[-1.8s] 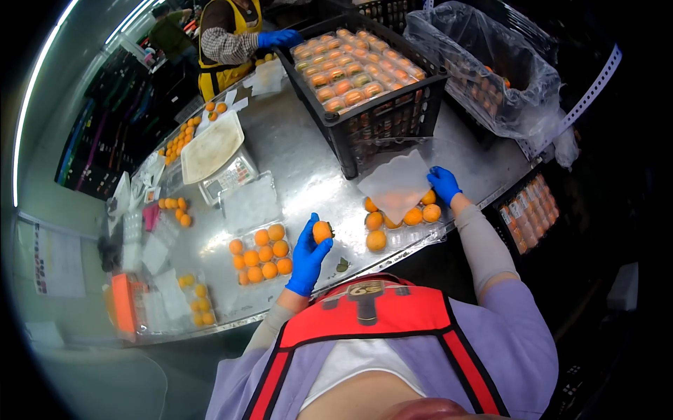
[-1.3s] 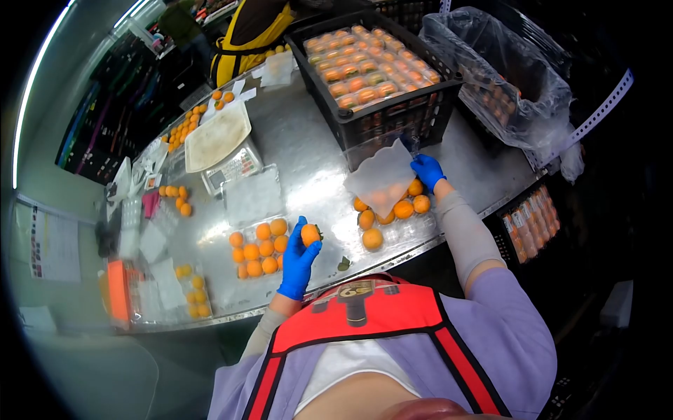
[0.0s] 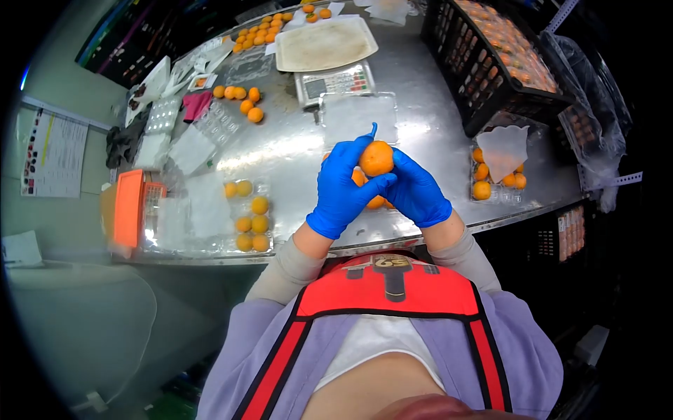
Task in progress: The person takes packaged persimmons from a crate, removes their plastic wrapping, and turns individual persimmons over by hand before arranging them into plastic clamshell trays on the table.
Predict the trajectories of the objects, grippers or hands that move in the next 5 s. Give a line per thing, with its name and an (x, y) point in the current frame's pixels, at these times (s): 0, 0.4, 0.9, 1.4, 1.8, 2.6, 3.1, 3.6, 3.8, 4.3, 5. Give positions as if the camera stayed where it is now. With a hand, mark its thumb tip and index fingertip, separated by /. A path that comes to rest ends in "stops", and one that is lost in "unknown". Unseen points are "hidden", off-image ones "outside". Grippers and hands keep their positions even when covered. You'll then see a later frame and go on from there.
clear plastic clamshell tray of persimmons: (501, 173) (501, 173) (501, 173) (501, 173) (501, 173) (498, 174) (485, 180) (448, 175) (449, 173) (442, 176) (439, 175)
white padding sheet: (504, 149) (504, 149) (504, 149) (504, 149) (504, 149) (502, 152) (492, 162) (455, 154) (454, 153) (446, 137) (429, 119)
orange persimmon: (376, 159) (303, 162) (300, 145) (330, 129) (361, 116) (380, 140) (382, 145) (389, 144) (391, 144) stops
left hand: (389, 178)/(372, 136) (298, 149)/(305, 140) (321, 157)/(316, 139) (310, 140)/(318, 133) (356, 150)/(348, 125) (359, 149)/(366, 147) (362, 153)/(368, 152) (370, 152)/(374, 152) (371, 153)/(376, 152) (372, 154)/(377, 151) (382, 158)/(379, 149)
right hand: (398, 152)/(370, 146) (347, 151)/(324, 153) (336, 145)/(316, 152) (350, 134)/(330, 145) (377, 139)/(361, 141) (489, 212)/(494, 201) (469, 208)/(470, 206) (439, 206)/(440, 194) (483, 161)/(495, 151) (471, 141)/(476, 140) (446, 118)/(448, 118)

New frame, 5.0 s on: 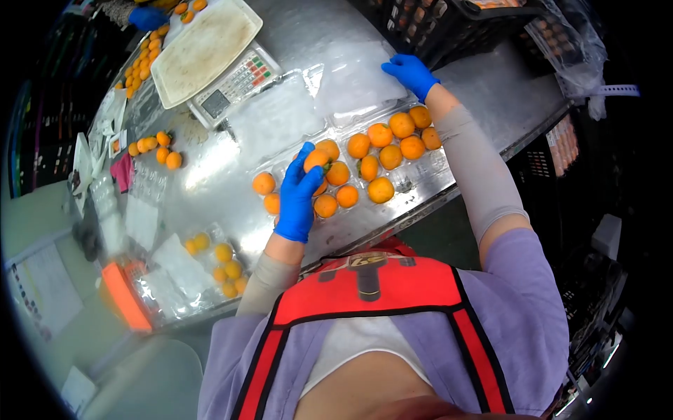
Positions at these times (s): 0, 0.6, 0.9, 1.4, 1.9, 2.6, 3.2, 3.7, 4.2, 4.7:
orange persimmon: (318, 163) (332, 155) (337, 159) (406, 176) (439, 161) (427, 168) stops
orange persimmon: (263, 183) (263, 183) (263, 183) (263, 183) (263, 183) (263, 183) (254, 186) (258, 186) (258, 191) (250, 193)
left hand: (315, 167)/(309, 150) (344, 173)/(319, 135) (347, 177)/(322, 139) (377, 208)/(370, 168) (272, 189)/(252, 172) (272, 187)/(248, 176) (246, 191)/(245, 174) (240, 197)/(231, 175) (235, 191)/(235, 179) (258, 215)/(236, 193)
right hand: (381, 69)/(383, 65) (387, 86)/(397, 51) (390, 126)/(391, 98) (402, 191)/(412, 162) (438, 168)/(447, 149) (333, 179)/(323, 162) (279, 201)/(266, 152) (260, 212)/(244, 165) (262, 214)/(246, 171) (254, 206)/(242, 174)

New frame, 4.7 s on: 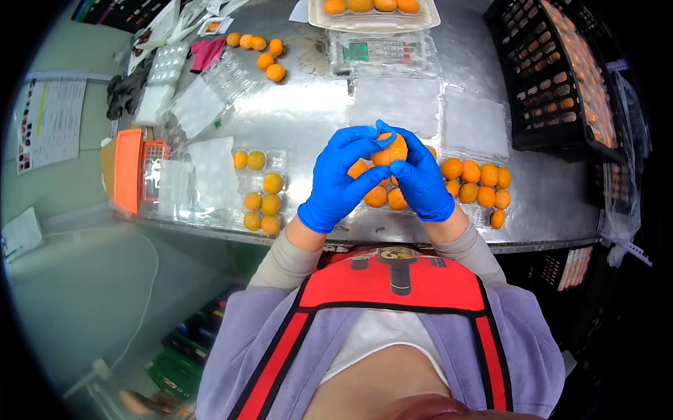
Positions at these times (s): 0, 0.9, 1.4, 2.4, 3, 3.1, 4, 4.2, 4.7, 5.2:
orange persimmon: (389, 149) (376, 163) (372, 162) (363, 141) (359, 149) (359, 149) (364, 145) (372, 148) (363, 134) (379, 139)
left hand: (387, 172)/(388, 141) (380, 185)/(373, 139) (379, 181)/(372, 137) (373, 157)/(356, 117) (326, 121)/(333, 116) (313, 122)/(321, 117) (333, 133)/(339, 122) (379, 175)/(361, 120) (369, 150)/(350, 115) (385, 161)/(371, 123)
right hand: (392, 163)/(384, 129) (385, 173)/(361, 140) (389, 133)/(366, 121) (358, 161)/(362, 117) (350, 171)/(359, 120) (349, 173)/(356, 121) (356, 168)/(364, 119) (377, 156)/(355, 135) (369, 156)/(373, 118) (405, 120)/(398, 111)

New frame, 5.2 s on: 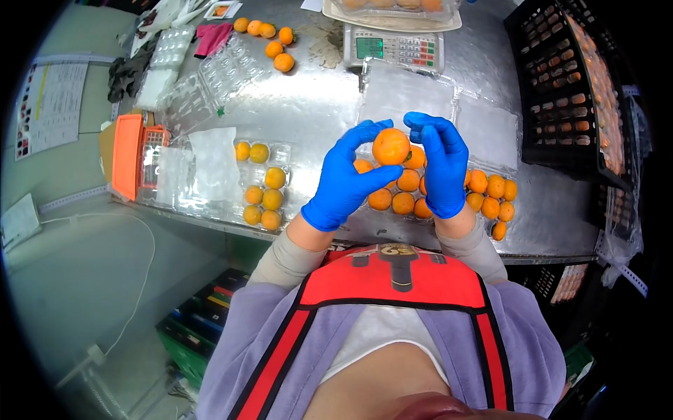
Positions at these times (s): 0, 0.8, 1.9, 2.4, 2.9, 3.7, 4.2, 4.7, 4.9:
orange persimmon: (391, 147) (387, 140) (435, 199) hidden hidden (447, 178) (462, 196) (467, 196) (472, 198)
yellow-orange persimmon: (474, 202) (474, 202) (474, 202) (474, 202) (474, 202) (474, 202) (474, 202) (475, 202) (502, 210)
left hand: (396, 172)/(384, 130) (393, 158)/(387, 121) (432, 214)/(446, 185) (449, 187)/(465, 162) (459, 190)/(473, 165) (447, 196)/(459, 165) (461, 214)/(477, 186) (464, 212)/(482, 186) (469, 213)/(487, 188)
right hand: (421, 131)/(414, 120) (392, 142)/(391, 126) (443, 213)/(451, 193) (495, 236)/(514, 228) (492, 229)/(510, 218) (496, 223)/(508, 215) (475, 212)/(487, 196) (474, 206)/(486, 193) (500, 214)/(519, 209)

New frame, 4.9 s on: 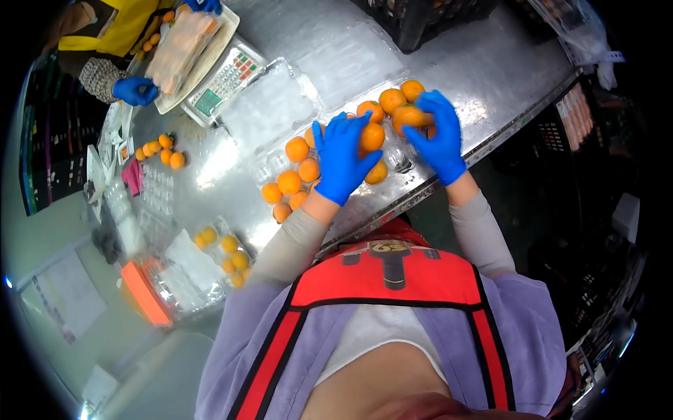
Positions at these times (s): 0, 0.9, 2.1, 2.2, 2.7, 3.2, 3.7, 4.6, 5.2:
yellow-orange persimmon: (407, 120) (398, 158) stops
left hand: (377, 152)/(368, 116) (340, 118)/(338, 112) (364, 151)/(352, 137) (363, 152)/(352, 138) (358, 156)/(351, 138) (360, 152)/(348, 141) (327, 140)/(322, 130) (278, 203)/(259, 186) (270, 210)/(245, 187)
right hand: (408, 125)/(420, 103) (403, 164)/(412, 148) (387, 183)/(383, 166) (387, 183)/(384, 167) (393, 149)/(393, 136) (388, 102)/(388, 95) (516, 131)/(521, 133) (346, 144)/(335, 115) (306, 175)/(290, 151)

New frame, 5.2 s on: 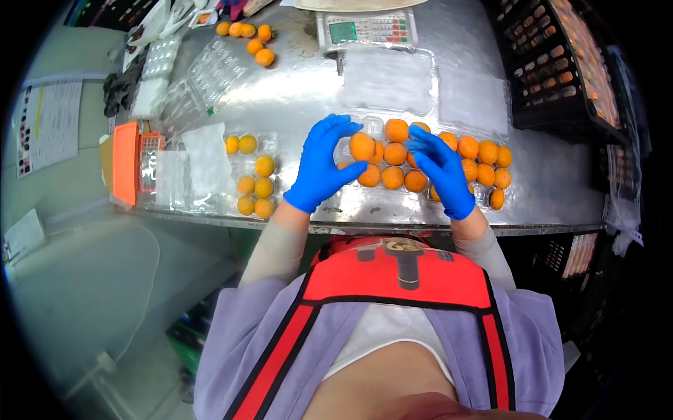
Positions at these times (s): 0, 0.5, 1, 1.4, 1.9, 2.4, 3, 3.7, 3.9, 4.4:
orange persimmon: (362, 146) (382, 143) (375, 149) (382, 135) (374, 128) (381, 132) (381, 129) (348, 118) (327, 115) (294, 101)
left hand: (361, 164)/(355, 129) (377, 161)/(372, 118) (338, 112)/(351, 103) (351, 124)/(364, 110) (380, 154)/(351, 102) (384, 158)/(359, 107) (388, 151)/(370, 108) (348, 132)/(338, 97) (335, 134)/(316, 97) (307, 116)/(280, 88)
right hand: (418, 160)/(415, 131) (390, 166)/(387, 122) (375, 172)/(382, 123) (380, 161)/(391, 112) (393, 151)/(403, 89) (408, 109)/(390, 104) (405, 123)/(383, 110) (357, 138)/(363, 93) (347, 137)/(351, 89) (350, 110)/(354, 77)

